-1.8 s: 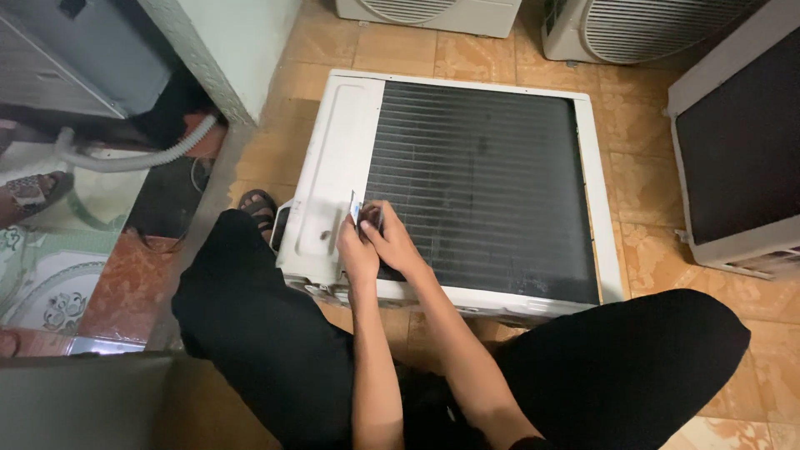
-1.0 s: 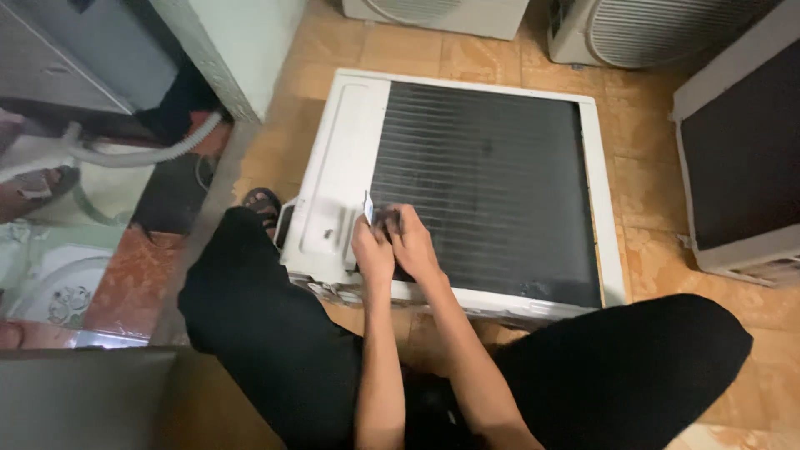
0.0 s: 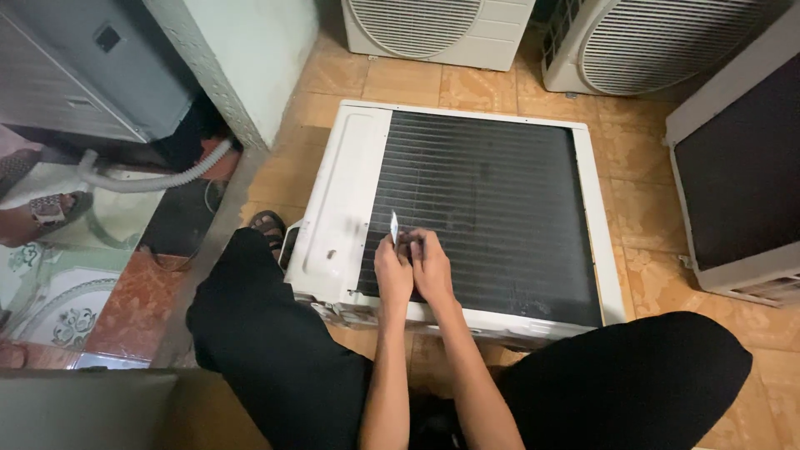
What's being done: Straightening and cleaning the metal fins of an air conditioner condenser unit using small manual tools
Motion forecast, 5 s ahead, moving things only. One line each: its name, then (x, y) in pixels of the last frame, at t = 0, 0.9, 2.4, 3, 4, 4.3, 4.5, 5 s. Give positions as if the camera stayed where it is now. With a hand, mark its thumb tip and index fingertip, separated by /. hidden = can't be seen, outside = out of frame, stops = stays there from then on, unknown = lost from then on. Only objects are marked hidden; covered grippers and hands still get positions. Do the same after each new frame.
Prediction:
metal scraper with white and blue label: (395, 230) (405, 233) (422, 242) (431, 241) (424, 242) (430, 239) (428, 238) (423, 241)
plain gray metal scraper: (416, 247) (449, 244) (458, 245) (459, 244) (460, 247) (462, 244) (454, 247) (462, 248)
left hand: (402, 249)/(400, 238) (417, 247)/(411, 238) (436, 252)/(433, 242) (433, 255)/(439, 245) (438, 249)/(432, 236) (441, 250)/(435, 239) (435, 250)/(435, 236) (436, 245)/(433, 236)
right hand: (415, 243)/(411, 237) (440, 238)/(428, 234) (446, 238)/(433, 239) (447, 238)/(438, 250) (447, 243)/(439, 245) (450, 239)/(440, 242) (443, 247)/(436, 245) (442, 246)/(437, 241)

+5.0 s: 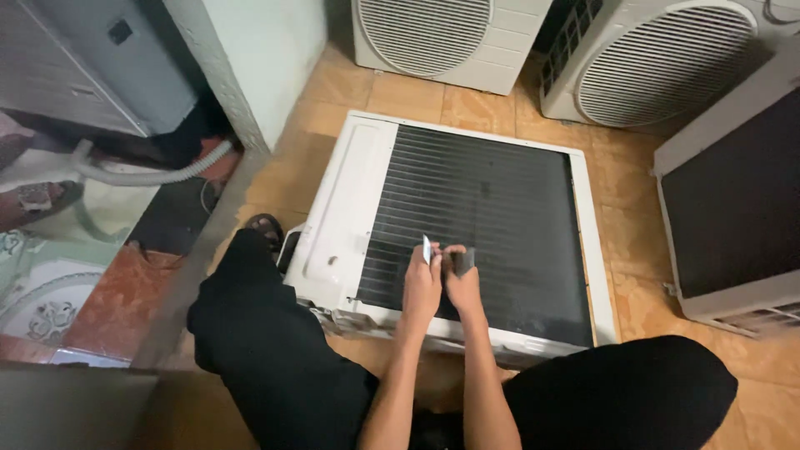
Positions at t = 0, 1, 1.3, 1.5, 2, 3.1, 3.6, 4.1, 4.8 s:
metal scraper with white and blue label: (428, 251) (436, 254) (445, 257) (445, 256) (450, 259) (447, 255) (448, 263) stops
plain gray metal scraper: (464, 261) (472, 260) (469, 256) (467, 257) (481, 257) (471, 258) (477, 261) (488, 264) (490, 265)
left hand: (440, 256)/(437, 247) (442, 264)/(443, 257) (440, 280)/(445, 257) (442, 280)/(449, 254) (455, 269)/(452, 262) (456, 270)/(456, 254) (458, 274)/(459, 255) (460, 273)/(457, 250) (469, 282)/(459, 262)
right hand: (444, 258)/(439, 253) (455, 252)/(454, 244) (462, 250)/(446, 255) (461, 249)/(447, 255) (473, 249)/(454, 254) (460, 253)/(448, 262) (468, 255)/(453, 264) (477, 256)/(463, 263) (479, 256)/(464, 266)

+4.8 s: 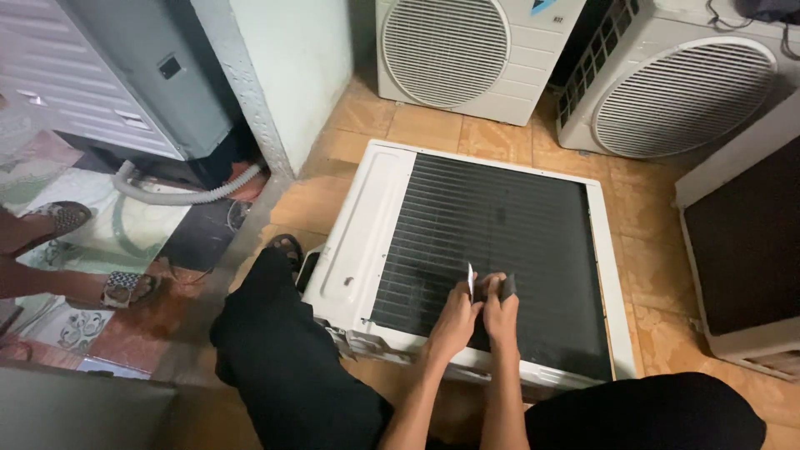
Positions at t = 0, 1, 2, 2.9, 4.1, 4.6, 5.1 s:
metal scraper with white and blue label: (470, 283) (479, 281) (477, 285) (484, 294) (488, 297) (483, 293) (482, 292)
plain gray metal scraper: (506, 288) (513, 281) (508, 303) stops
left hand: (485, 304)/(475, 284) (486, 304)/(479, 279) (484, 303)/(482, 276) (478, 317)/(482, 290) stops
right hand: (495, 279)/(480, 288) (504, 271)/(489, 281) (490, 293)/(488, 290) (487, 309)/(494, 306) (493, 301)/(501, 302) stops

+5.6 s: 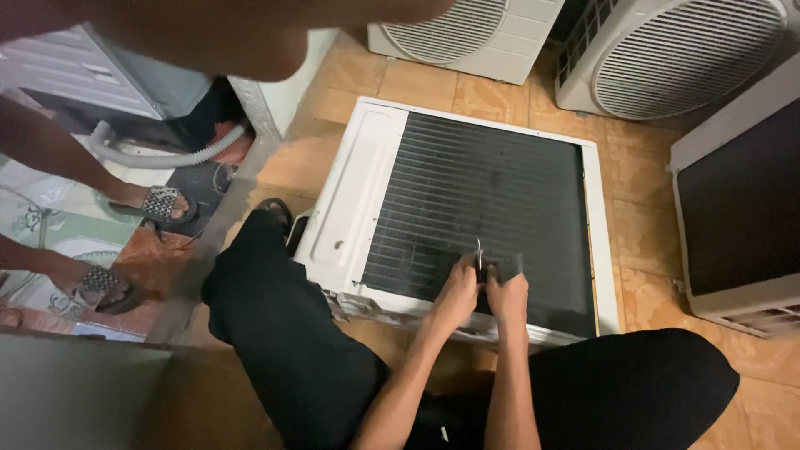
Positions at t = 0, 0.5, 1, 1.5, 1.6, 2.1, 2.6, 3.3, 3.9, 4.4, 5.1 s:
metal scraper with white and blue label: (479, 256) (488, 262) (484, 253) (489, 259) (488, 258) (486, 255) (486, 255) (484, 256) (482, 268) (470, 260) (452, 253)
left hand: (479, 283)/(481, 256) (475, 290)/(480, 267) (484, 284)/(481, 263) (475, 282)/(484, 262) (473, 284)/(484, 261) (474, 284)/(485, 258) (478, 283)/(486, 255) (479, 283)/(480, 254) (477, 294)/(476, 267) (465, 281)/(472, 255) (462, 278)/(466, 253)

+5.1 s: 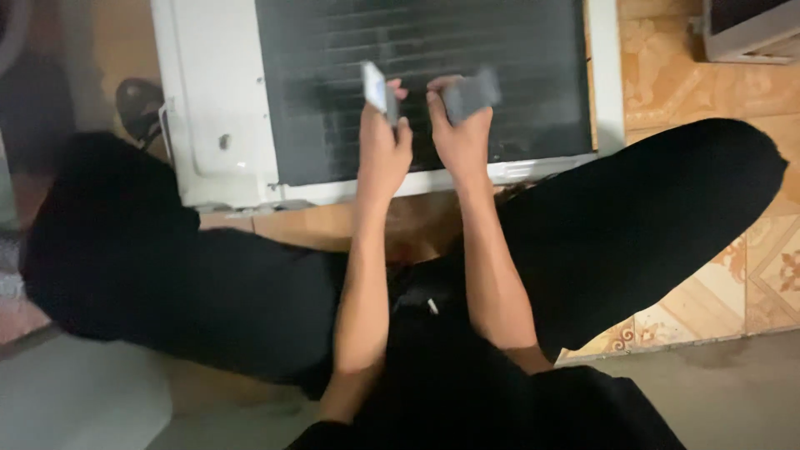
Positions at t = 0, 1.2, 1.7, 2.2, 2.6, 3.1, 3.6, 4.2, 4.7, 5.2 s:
metal scraper with white and blue label: (379, 91) (351, 103) (352, 100) (355, 102) (350, 102) (375, 92) (383, 114) (373, 115) stops
plain gray metal scraper: (470, 95) (468, 96) (475, 93) (469, 95) (466, 98) (413, 107) (424, 116) (424, 127) (425, 130) (414, 131)
left hand: (402, 125)/(398, 85) (391, 125)/(387, 94) (402, 120)/(377, 82) (406, 128)/(381, 88) (397, 120)/(383, 88) (388, 135)/(385, 83) (388, 140)/(386, 104) (374, 144)/(376, 125) (373, 141)/(376, 120) (378, 141)/(384, 121)
right hand: (434, 98)/(430, 90) (464, 80)/(440, 75) (474, 79)/(447, 71) (467, 79)/(440, 73) (458, 82)/(439, 79) (402, 102)/(400, 95) (411, 118)/(407, 110) (406, 119)/(401, 134) (406, 124)/(396, 136) (396, 123)/(394, 135)

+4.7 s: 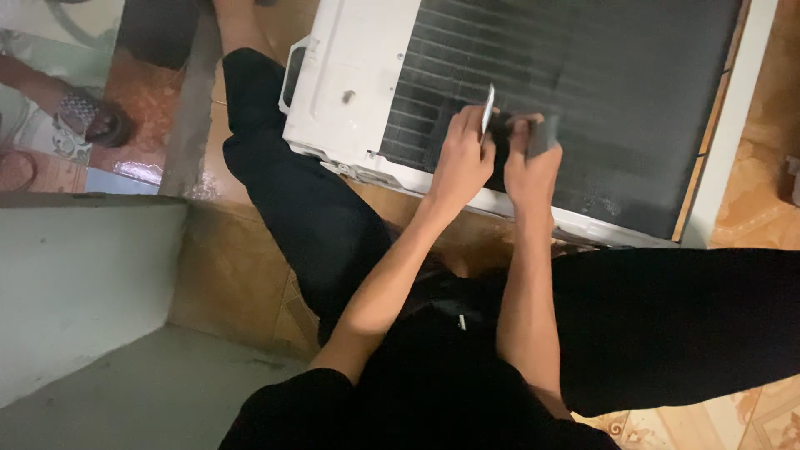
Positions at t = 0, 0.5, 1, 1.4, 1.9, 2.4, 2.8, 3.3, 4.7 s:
metal scraper with white and blue label: (488, 112) (489, 111) (477, 105) (459, 101) (464, 101) (473, 95) (485, 108) (490, 104) (447, 105)
plain gray metal scraper: (541, 136) (530, 134) (521, 136) (526, 137) (537, 144) (514, 129) (524, 136) (511, 138) (506, 136)
left hand: (483, 130)/(495, 111) (485, 133)/(499, 114) (480, 126)/(497, 110) (475, 126)/(486, 109) (477, 124)/(489, 111) (480, 119)/(480, 77) (487, 123)/(501, 106) (487, 120)/(499, 98) (458, 117)/(469, 110)
right hand: (526, 124)/(507, 133) (516, 120)/(506, 131) (503, 124)/(500, 132) (499, 129)/(500, 132) (511, 124)/(507, 128) (497, 130)/(491, 119) (500, 132)/(500, 118) (493, 142)/(486, 117) (494, 140)/(480, 132)

